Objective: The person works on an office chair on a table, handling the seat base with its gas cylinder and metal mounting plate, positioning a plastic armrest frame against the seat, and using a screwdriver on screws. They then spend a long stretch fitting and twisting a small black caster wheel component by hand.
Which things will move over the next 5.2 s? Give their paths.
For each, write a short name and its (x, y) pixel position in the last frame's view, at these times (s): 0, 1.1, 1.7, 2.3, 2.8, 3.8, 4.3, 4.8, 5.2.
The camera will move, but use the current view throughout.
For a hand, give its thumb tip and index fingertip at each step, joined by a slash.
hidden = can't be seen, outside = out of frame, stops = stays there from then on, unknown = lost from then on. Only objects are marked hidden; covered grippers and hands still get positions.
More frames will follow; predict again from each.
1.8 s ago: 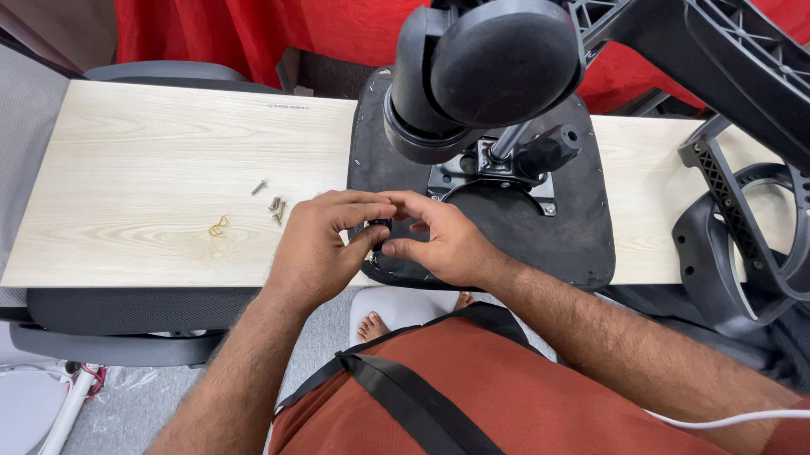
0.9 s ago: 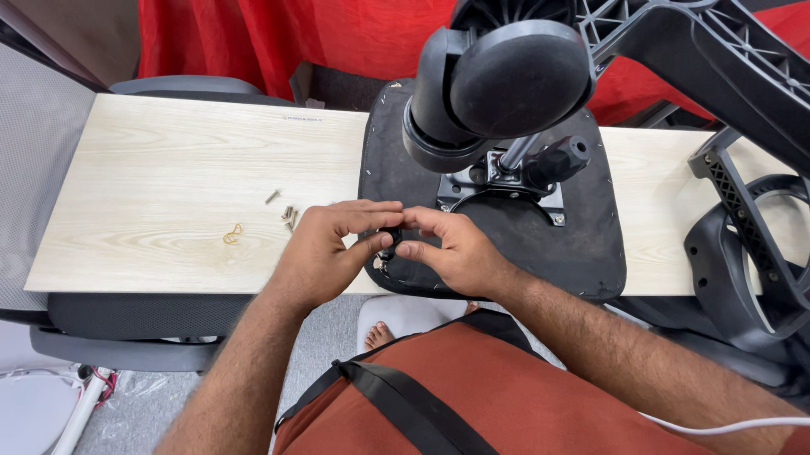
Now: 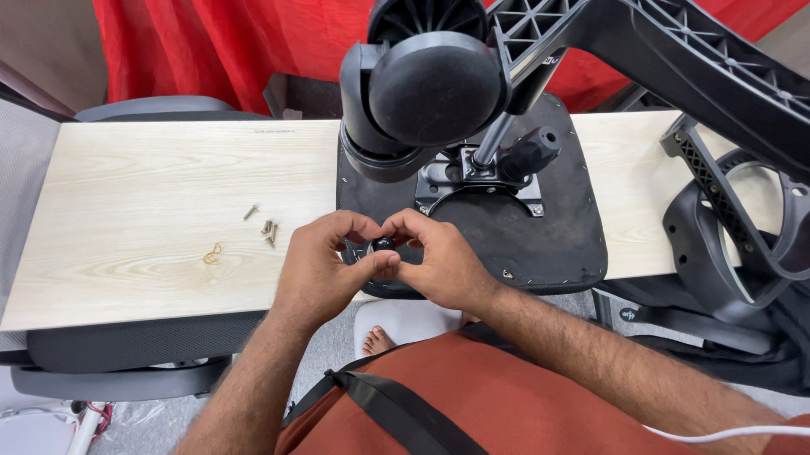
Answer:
left hand: (399, 260)/(379, 238) (391, 259)/(373, 235) (373, 254)/(371, 231) (378, 259)/(369, 220) (372, 254)/(370, 233) (379, 258)/(372, 234) (386, 262)/(366, 229) (375, 256)/(368, 234) (381, 265)/(367, 227)
right hand: (376, 266)/(380, 239) (379, 266)/(383, 239) (379, 264)/(371, 223) (375, 264)/(370, 238) (377, 265)/(374, 227) (377, 268)/(372, 214) (377, 264)/(377, 242) (377, 275)/(374, 228) (373, 267)/(372, 241)

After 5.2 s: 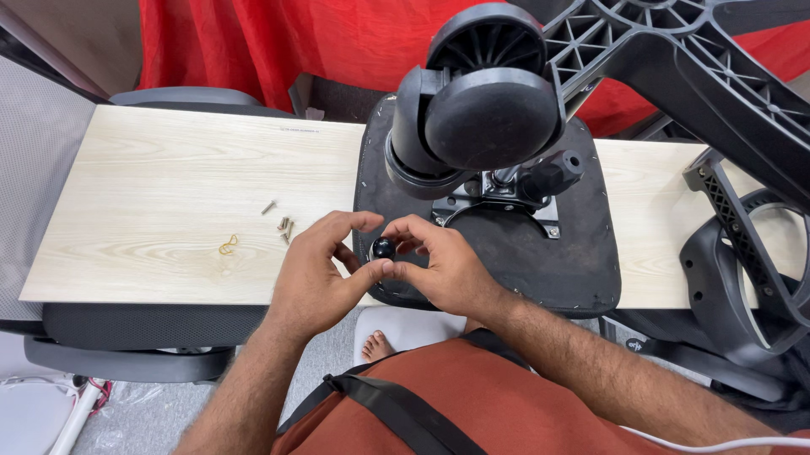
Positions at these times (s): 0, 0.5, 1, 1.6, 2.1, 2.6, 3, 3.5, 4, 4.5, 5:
black-handled screwdriver: (383, 249) (381, 250) (381, 249) (392, 248) (401, 257) (397, 259) (398, 260) (399, 254) (401, 252) stops
left hand: (390, 267)/(379, 229) (384, 262)/(378, 239) (393, 266)/(384, 229) (403, 260)/(386, 239) (422, 264)/(395, 248) (427, 270)/(390, 251) (410, 264)/(404, 239) (419, 261)/(390, 252) (416, 268)/(398, 232) (412, 260)/(395, 241) (417, 261)/(396, 232)
right hand: (382, 269)/(383, 244) (377, 287)/(383, 230) (383, 267)/(384, 242) (396, 281)/(394, 232) (407, 289)/(395, 243) (403, 274)/(398, 247) (403, 276)/(394, 247) (408, 289)/(400, 246) (415, 265)/(402, 241) (408, 277)/(402, 235) (402, 266)/(395, 236)

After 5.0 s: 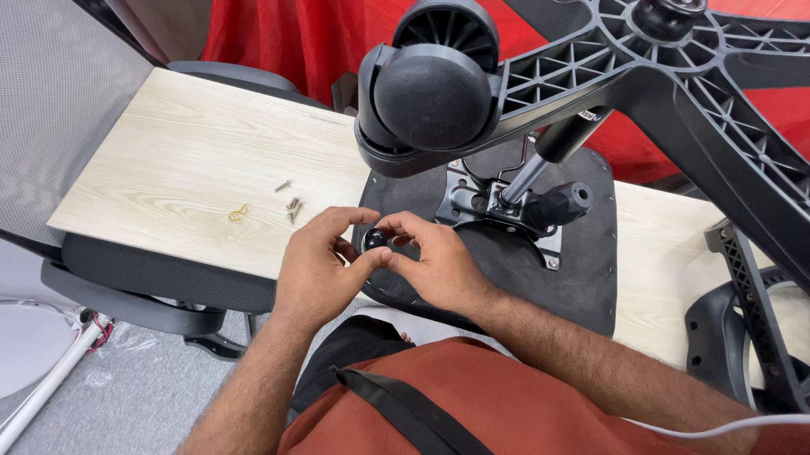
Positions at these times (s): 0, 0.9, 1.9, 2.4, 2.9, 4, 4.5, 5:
left hand: (389, 255)/(376, 224) (387, 253)/(364, 236) (382, 250)/(366, 227) (370, 245)/(383, 217) (370, 248)/(364, 216) (387, 272)/(377, 242) (374, 266)/(375, 238) (385, 271)/(370, 243)
right hand: (376, 258)/(377, 230) (371, 258)/(378, 229) (363, 266)/(372, 231) (375, 257)/(368, 226) (369, 256)/(373, 225) (374, 256)/(368, 222) (370, 263)/(361, 210) (374, 258)/(366, 227)

